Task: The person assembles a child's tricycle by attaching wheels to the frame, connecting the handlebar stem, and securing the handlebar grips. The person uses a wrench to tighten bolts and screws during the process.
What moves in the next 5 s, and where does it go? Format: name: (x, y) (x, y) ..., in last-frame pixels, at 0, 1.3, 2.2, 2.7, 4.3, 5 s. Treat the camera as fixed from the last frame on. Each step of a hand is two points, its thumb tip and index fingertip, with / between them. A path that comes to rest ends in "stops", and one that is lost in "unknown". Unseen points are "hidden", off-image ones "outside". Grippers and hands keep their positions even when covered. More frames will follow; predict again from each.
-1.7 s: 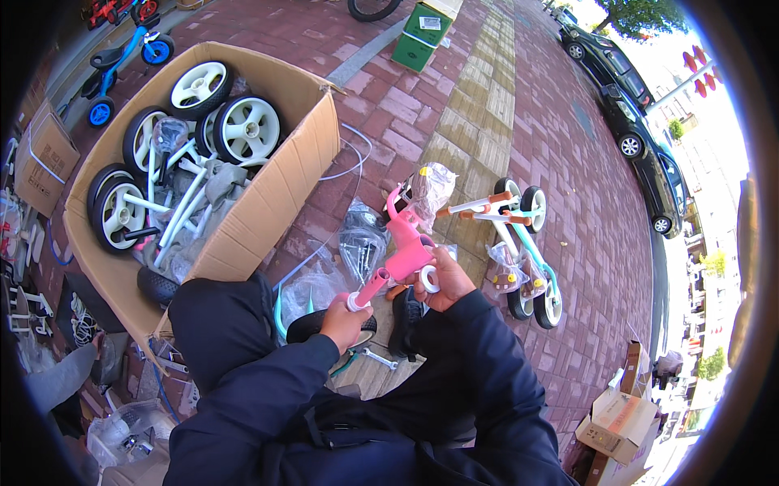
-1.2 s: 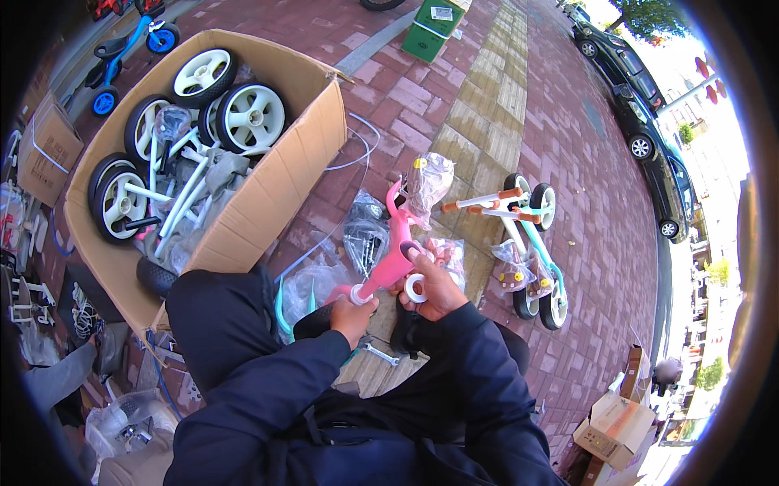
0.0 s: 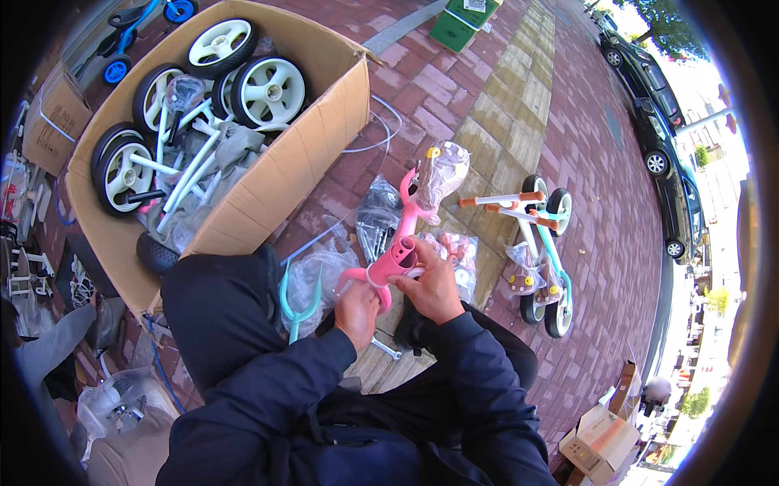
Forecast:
pink bike frame with wrapped seat and rear wheel: (409, 219) (407, 220) (413, 220) (407, 220) (396, 210) (406, 206)
pink front fork with wheel: (363, 287) (360, 282) (360, 282) (359, 282) (348, 275) (352, 283)
white plastic ring: hidden (398, 260) (411, 264) (398, 265) (363, 232) (359, 254)
left hand: (364, 276)/(379, 269) (359, 269)/(371, 269) (369, 270)/(380, 269) (360, 265)/(376, 266) (368, 244)/(368, 229) (356, 258)/(357, 249)
right hand: (392, 279)/(403, 242) (389, 267)/(400, 243) (399, 271)/(413, 257) (384, 276)/(398, 248) (375, 266)/(389, 242) (436, 292)/(442, 291)

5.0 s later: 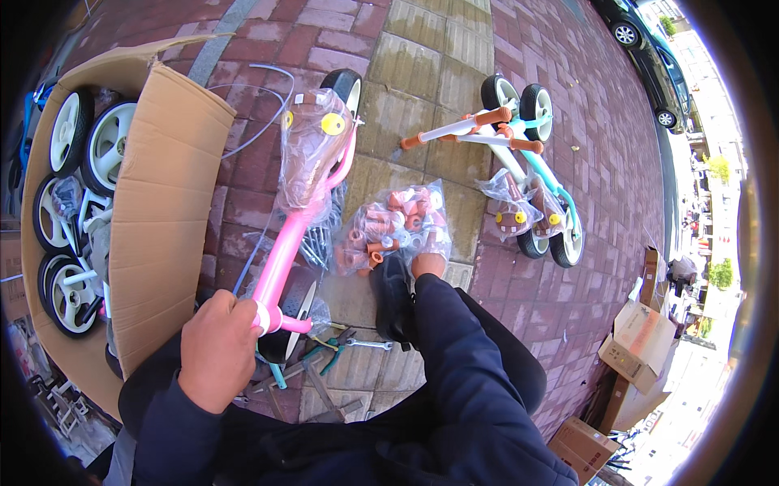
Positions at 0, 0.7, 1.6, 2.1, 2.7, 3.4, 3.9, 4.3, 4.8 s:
pink bike frame with wrapped seat and rear wheel: (298, 221) (295, 227) (280, 235) (223, 243) stops
pink front fork with wheel: (287, 323) (290, 326) (304, 342) (260, 308) (275, 310) stops
white plastic ring: (260, 318) (277, 320) hidden hidden (184, 281) stops
orange clamp with knob: hidden hidden (419, 225) (308, 338) (351, 310) (358, 316) stops
white T-shaped handlebar: (104, 278) (104, 278) (104, 278) (104, 278) (121, 248) hidden (89, 233) (227, 221) (171, 230)
orange handlebar grip: hidden hidden hidden hidden hidden hidden hidden (390, 262) (407, 197)
left hand: (256, 329)/(249, 322) (272, 337)/(269, 325) (291, 292)/(284, 280) (196, 270)/(195, 264) (123, 284)/(119, 276) (35, 337)/(36, 326) (131, 333)/(124, 307) (239, 329)/(226, 299) (220, 344)/(214, 305)
right hand: (415, 251)/(423, 246) (414, 242)/(417, 246) (416, 224)/(417, 233) (313, 348)/(315, 339) (350, 320)/(352, 317) (378, 251)/(384, 243) (374, 252)/(382, 245) (383, 261)/(397, 257) (385, 211)/(393, 220)

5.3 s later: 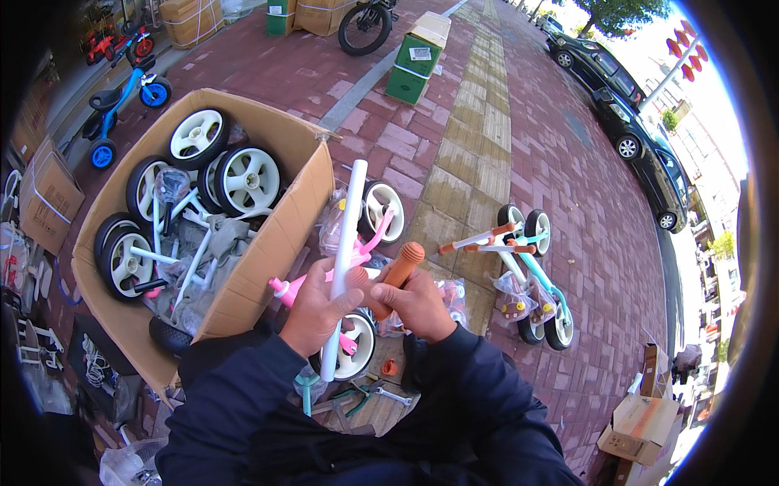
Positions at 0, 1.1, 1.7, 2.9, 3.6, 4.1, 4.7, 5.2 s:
white T-shaped handlebar: (344, 261) (407, 324) (390, 348) (365, 424) (325, 290) (343, 285) (315, 271) (311, 270)
orange handlebar grip: (397, 275) (459, 251) (414, 280) (417, 410) (323, 191) (336, 210) (232, 208) (207, 212)
orange handlebar grip: (369, 276) (384, 378) (376, 407) (332, 445) (333, 312) (358, 309) (402, 321) (407, 313)
left hand: (355, 290)/(343, 264) (387, 394)/(390, 350) (381, 418)/(372, 378) (333, 451)/(347, 423) (347, 328)/(332, 288) (345, 289)/(351, 284) (275, 244)/(289, 239) (276, 248)/(279, 244)
right hand: (375, 286)/(379, 285) (465, 226)/(468, 225) (408, 262)/(409, 263) (419, 425)/(401, 405) (394, 330)/(405, 307) (355, 341)/(361, 287) (401, 312)/(402, 301) (407, 316)/(394, 299)

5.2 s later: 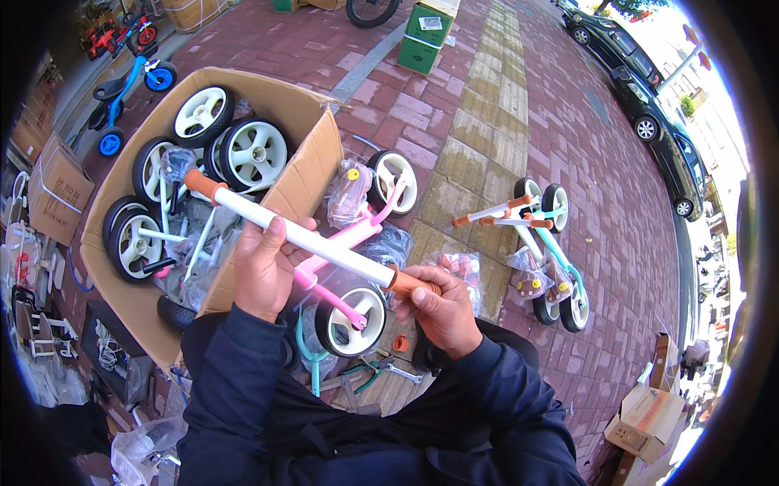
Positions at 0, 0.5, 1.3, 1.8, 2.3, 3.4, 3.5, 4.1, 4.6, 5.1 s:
orange clamp with knob: (400, 344) (400, 344) (400, 344) (400, 344) (400, 344) (400, 345) (401, 346) (356, 270) (245, 284) (316, 256)
white T-shaped handlebar: (307, 239) (302, 245) (291, 280) (277, 279) (283, 268) (247, 178) (253, 176) (245, 177) (137, 247) (185, 181)
orange handlebar grip: (203, 185) (198, 180) (195, 224) (192, 225) (195, 231) (174, 206) (172, 220) (191, 252) (172, 336) (252, 173)
orange handlebar grip: (414, 287) (406, 298) (400, 327) (370, 325) (379, 301) (358, 145) (356, 130) (291, 114) (110, 179) (164, 181)
left hand: (274, 218)/(279, 215) (292, 231)/(287, 221) (163, 185)/(174, 197) (162, 187)/(172, 199) (158, 196)/(167, 210) (250, 195)/(271, 181) (267, 208)/(275, 181) (277, 193)/(278, 175) (160, 244)/(155, 227) (224, 185)/(212, 170)
right hand: (414, 290)/(401, 272) (390, 310)/(389, 288) (382, 339)/(379, 314) (347, 341)/(352, 310) (387, 282)/(360, 284) (395, 334)/(407, 340) (392, 347)/(403, 347) (364, 269)/(350, 262) (265, 259)/(253, 244) (322, 254)/(313, 224)

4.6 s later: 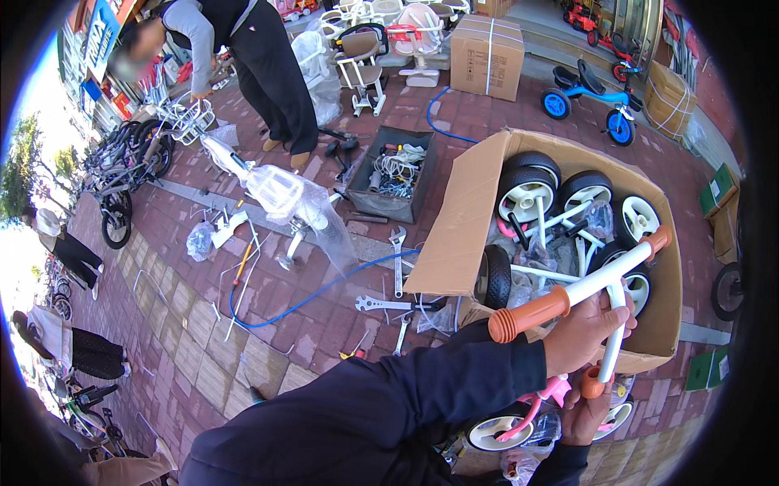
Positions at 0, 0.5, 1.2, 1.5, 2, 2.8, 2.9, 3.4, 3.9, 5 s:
orange clamp with knob: (593, 384) (605, 424) (603, 479) (609, 477) (613, 466) (610, 464) (609, 470) (584, 458) (575, 452) (580, 458)
white T-shaped handlebar: (609, 275) (661, 320) (627, 433) (603, 455) (598, 455) (599, 446) (598, 448) (642, 370) (639, 364) (620, 420)
orange handlebar grip: (529, 315) (666, 373) outside outside outside outside outside (667, 410) (682, 386) (640, 469)
orange handlebar grip: (657, 239) (660, 301) (642, 368) (643, 413) (653, 362) (659, 364) (658, 371) (626, 344) (602, 349) (598, 366)
left hand: (626, 314)/(626, 292) (663, 360)/(664, 336) (613, 466)/(616, 452) outside/(613, 465) (601, 468)/(626, 459) (586, 469)/(620, 455) (579, 476)/(614, 461) (646, 393)/(634, 392) (644, 384)/(632, 388) (612, 442)/(610, 442)
right hand: (595, 380)/(598, 360) (599, 419)/(616, 403) outside/(613, 473) outside/(615, 468) (602, 485)/(616, 466) (596, 482)/(622, 462) (592, 483)/(620, 457) (573, 461)/(589, 447) (558, 446)/(590, 443) (567, 443)/(590, 443)

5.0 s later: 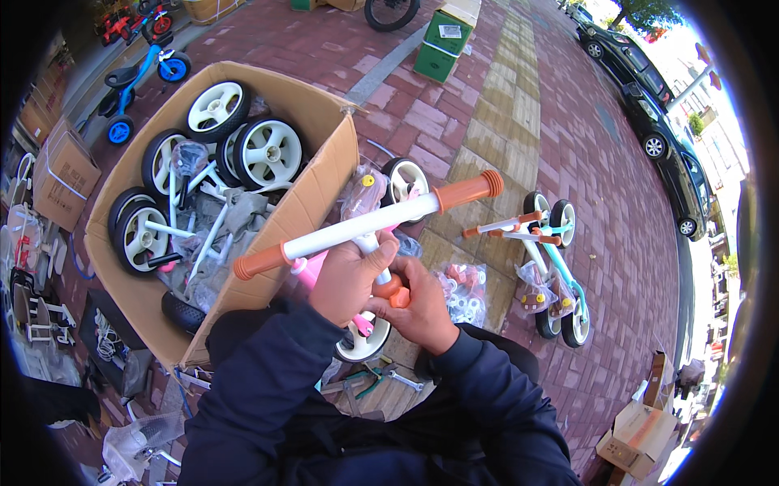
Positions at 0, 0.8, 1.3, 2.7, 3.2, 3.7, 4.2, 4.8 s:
pink bike frame with wrapped seat and rear wheel: (380, 231) (354, 248) (395, 262) (421, 275) (421, 274) (433, 262) stops
pink front fork with wheel: (360, 328) (353, 318) (378, 326) (410, 341) stops
white plastic ring: hidden (301, 266) (367, 286) hidden hidden hidden hidden hidden
orange clamp with knob: (391, 290) (430, 266) (449, 268) (430, 294) (430, 299) (426, 297) (424, 301) (414, 296)
white T-shaped handlebar: (362, 226) (435, 213) (460, 218) (443, 277) (445, 283) (441, 283) (438, 280) (431, 282)
orange handlebar grip: (467, 191) (537, 240) (549, 255) (502, 334) (495, 344) (498, 340) (501, 331) (494, 329)
orange handlebar grip: (259, 262) (349, 195) (383, 192) (383, 221) (391, 225) (381, 228) (373, 233) (366, 237)
left hand: (388, 243)/(393, 240) (298, 258)/(296, 263) (368, 287)/(359, 277) (429, 308)/(431, 287) (440, 313)/(425, 276) (432, 313)/(433, 280) (428, 307)/(420, 284) (416, 298)/(401, 303)
right hand: (363, 303)/(385, 263) (407, 267)/(419, 252) (428, 266)/(441, 251) (417, 316)/(429, 287) (442, 308)/(440, 280) (446, 309)/(439, 275) (444, 303)/(432, 277) (437, 301)/(427, 275)

